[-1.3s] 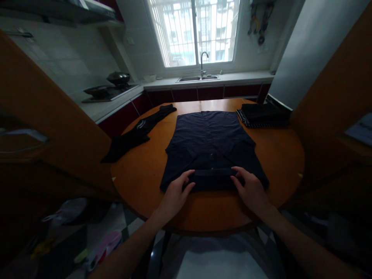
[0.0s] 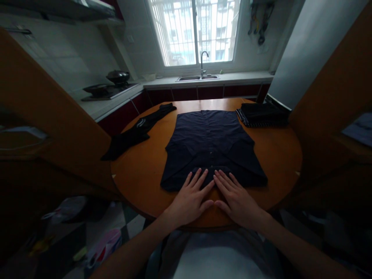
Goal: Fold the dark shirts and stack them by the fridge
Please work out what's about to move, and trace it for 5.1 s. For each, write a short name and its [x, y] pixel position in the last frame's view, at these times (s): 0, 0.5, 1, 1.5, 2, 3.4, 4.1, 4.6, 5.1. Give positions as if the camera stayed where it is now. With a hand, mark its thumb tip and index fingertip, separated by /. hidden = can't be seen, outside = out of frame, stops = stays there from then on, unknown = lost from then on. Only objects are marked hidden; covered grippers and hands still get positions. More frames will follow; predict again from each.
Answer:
navy button-up shirt: [211, 150] [211, 149] [210, 150] [210, 150] [210, 150] [209, 149] [208, 144] [206, 142] [207, 139]
right hand: [218, 198]/[213, 176] [234, 178]/[230, 170] [232, 177]/[228, 170] [229, 183]/[222, 171] [256, 178]/[239, 169] [249, 160]/[246, 161] [232, 137]/[233, 139] [229, 132]/[229, 133] [211, 139]/[209, 132]

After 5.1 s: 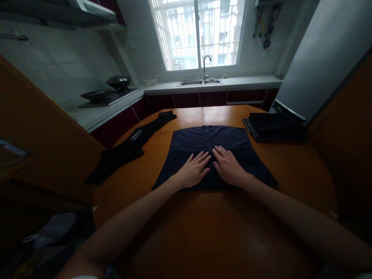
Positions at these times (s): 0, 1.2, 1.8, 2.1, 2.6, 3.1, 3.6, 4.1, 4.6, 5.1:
navy button-up shirt: [212, 158] [212, 158] [212, 158] [212, 158] [209, 170] stops
left hand: [207, 169]/[210, 156] [192, 198]/[200, 181] [157, 190]/[172, 184] [144, 210]/[159, 199] [175, 159]/[174, 161] [173, 162]/[171, 164] [173, 160]/[171, 162] [173, 160]/[172, 157] [209, 181]/[209, 164] [189, 179]/[189, 163]
right hand: [217, 161]/[215, 150] [231, 187]/[226, 168] [270, 183]/[253, 177] [275, 203]/[257, 193] [242, 157]/[244, 158] [244, 156]/[246, 158] [243, 153]/[244, 155] [244, 151]/[243, 151] [215, 175]/[215, 160] [234, 166]/[235, 153]

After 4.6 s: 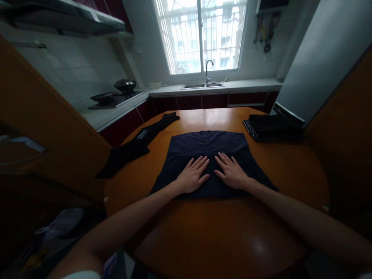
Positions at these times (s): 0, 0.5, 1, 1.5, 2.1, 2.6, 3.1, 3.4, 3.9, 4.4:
navy button-up shirt: [212, 164] [212, 164] [212, 164] [212, 164] [209, 178] [208, 158] stops
left hand: [210, 176]/[210, 161] [192, 173]/[191, 160] [177, 199]/[182, 179] [152, 194]/[167, 185] [142, 205]/[152, 202] [166, 145]/[165, 147] [170, 146]/[169, 143] [204, 152]/[205, 144] [187, 151]/[185, 144] [203, 161]/[204, 151]
right hand: [215, 171]/[216, 157] [233, 163]/[235, 151] [249, 184]/[246, 168] [271, 189]/[255, 182] [285, 186]/[278, 184] [244, 137]/[245, 135] [240, 140]/[241, 137] [213, 149]/[211, 141] [232, 147]/[237, 140] [215, 158]/[214, 149]

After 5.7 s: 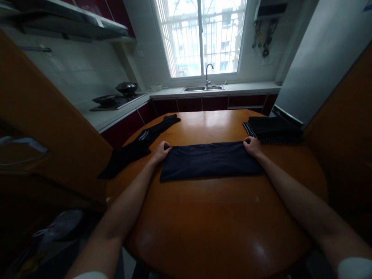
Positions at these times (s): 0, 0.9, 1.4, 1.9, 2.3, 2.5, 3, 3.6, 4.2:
left hand: [171, 147]/[169, 146] [174, 150]/[172, 145] [209, 169]/[211, 157] [188, 157]/[187, 150] [179, 153]/[177, 145] [196, 164]/[197, 154] [183, 183]/[187, 165] [169, 174]/[177, 170] [165, 146]/[162, 143]
right hand: [245, 141]/[245, 140] [240, 145]/[243, 139] [211, 166]/[210, 155] [227, 155]/[229, 147] [238, 148]/[241, 140] [225, 156]/[224, 148] [238, 175]/[233, 161] [255, 166]/[247, 165] [252, 135]/[253, 134]

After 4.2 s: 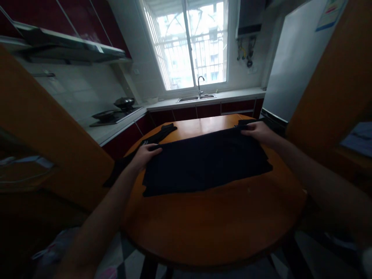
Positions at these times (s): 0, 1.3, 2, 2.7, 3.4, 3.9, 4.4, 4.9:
navy button-up shirt: [205, 162] [201, 167] [202, 167] [202, 167] [204, 166] [203, 166] [202, 165] [213, 162]
left hand: [165, 150]/[162, 148] [176, 157]/[173, 152] [199, 163]/[197, 154] [170, 164]/[167, 158] [170, 168]/[167, 158] [170, 165]/[171, 154] [168, 159]/[168, 148] [204, 140]/[204, 135]
right hand: [239, 134]/[240, 134] [224, 151]/[228, 145] [205, 161]/[204, 152] [204, 166]/[204, 157] [199, 173]/[195, 165] [194, 163]/[197, 154] [193, 164]/[196, 156] [211, 131]/[206, 137]

